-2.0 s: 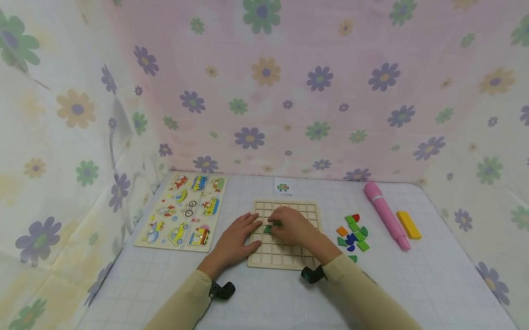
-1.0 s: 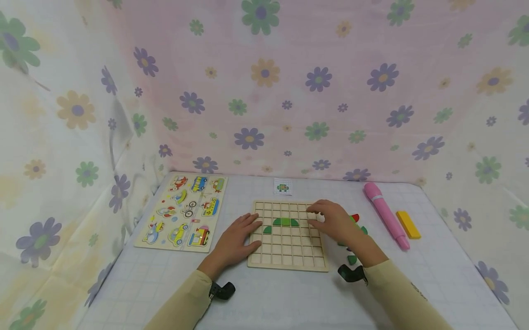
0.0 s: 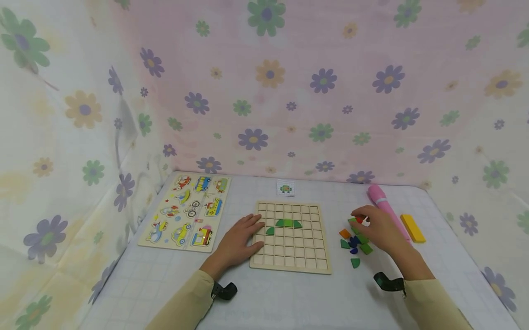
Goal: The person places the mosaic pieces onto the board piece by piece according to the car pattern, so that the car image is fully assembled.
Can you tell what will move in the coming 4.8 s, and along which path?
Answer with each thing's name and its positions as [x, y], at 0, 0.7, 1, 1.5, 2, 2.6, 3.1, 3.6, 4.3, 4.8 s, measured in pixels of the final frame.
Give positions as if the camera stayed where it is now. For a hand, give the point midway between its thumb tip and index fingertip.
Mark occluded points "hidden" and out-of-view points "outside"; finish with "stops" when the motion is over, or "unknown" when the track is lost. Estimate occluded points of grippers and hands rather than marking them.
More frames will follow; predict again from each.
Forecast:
light green square tile: [356, 229] [359, 230] [358, 230] [359, 228] [352, 223] [342, 221] [331, 219] [320, 219] [307, 219] [295, 221]
right hand: [356, 222] [362, 231] [361, 233] [360, 232] [356, 227] [347, 224] [336, 223] [324, 222] [310, 223] [299, 225]

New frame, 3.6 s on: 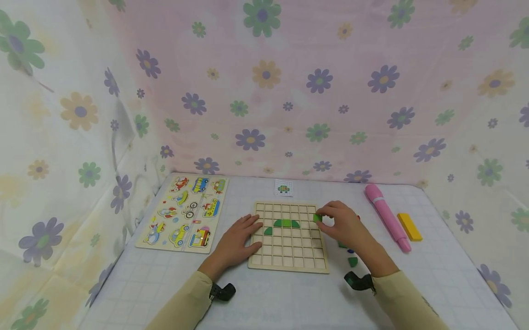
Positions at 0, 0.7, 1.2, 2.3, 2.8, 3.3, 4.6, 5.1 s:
light green square tile: [317, 218] [305, 219] [293, 221] [278, 228] stops
right hand: [322, 221] [308, 223] [297, 224] [281, 232] [282, 233] [305, 223] [351, 232] [345, 235]

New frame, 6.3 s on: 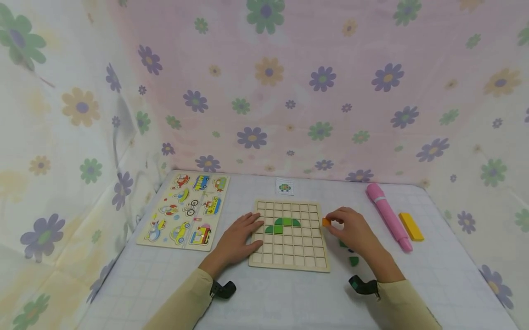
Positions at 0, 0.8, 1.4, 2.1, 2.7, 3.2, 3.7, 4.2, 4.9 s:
orange square tile: [326, 223] [303, 221] [291, 226] [287, 229] stops
right hand: [332, 225] [306, 225] [294, 228] [292, 231] [292, 233] [318, 214] [361, 205] [362, 219] [365, 220]

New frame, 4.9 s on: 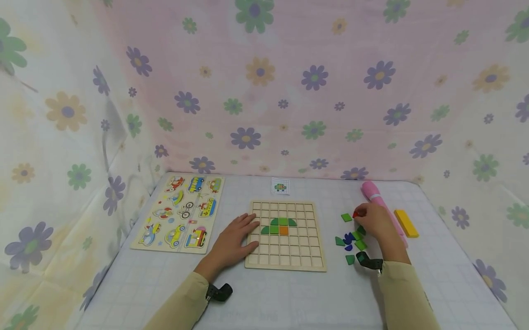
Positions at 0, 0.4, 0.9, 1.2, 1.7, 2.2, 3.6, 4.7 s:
red quarter-circle tile: [355, 214] [354, 211] [349, 204] [342, 201] [329, 204] [314, 212] [292, 230] [293, 231]
right hand: [360, 218] [359, 214] [352, 206] [347, 203] [334, 205] [318, 214] [296, 234] [343, 213]

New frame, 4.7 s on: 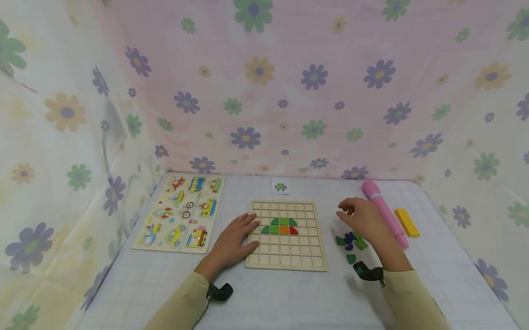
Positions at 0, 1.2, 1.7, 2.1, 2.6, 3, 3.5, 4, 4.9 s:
dark green quarter-circle tile: hidden [362, 228] [362, 225] [355, 219] [336, 219] [324, 220] [310, 224] [302, 228] [302, 230]
right hand: [343, 212] [369, 229] [367, 229] [359, 223] [341, 223] [329, 224] [315, 227] [307, 230] [307, 232]

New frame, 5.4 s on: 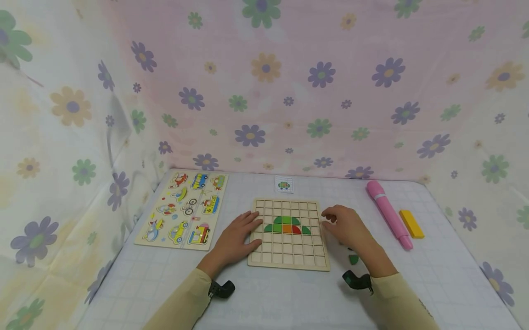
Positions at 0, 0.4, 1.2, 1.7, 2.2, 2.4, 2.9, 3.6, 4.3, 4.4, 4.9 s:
dark green quarter-circle tile: [343, 241] [343, 241] [339, 239] [338, 237] [334, 235] [333, 235] [327, 230] [308, 226] [286, 224] [281, 224] [272, 228]
right hand: [328, 221] [345, 226] [341, 242] [339, 242] [340, 239] [339, 239] [333, 234] [314, 231] [290, 229] [286, 229] [274, 232]

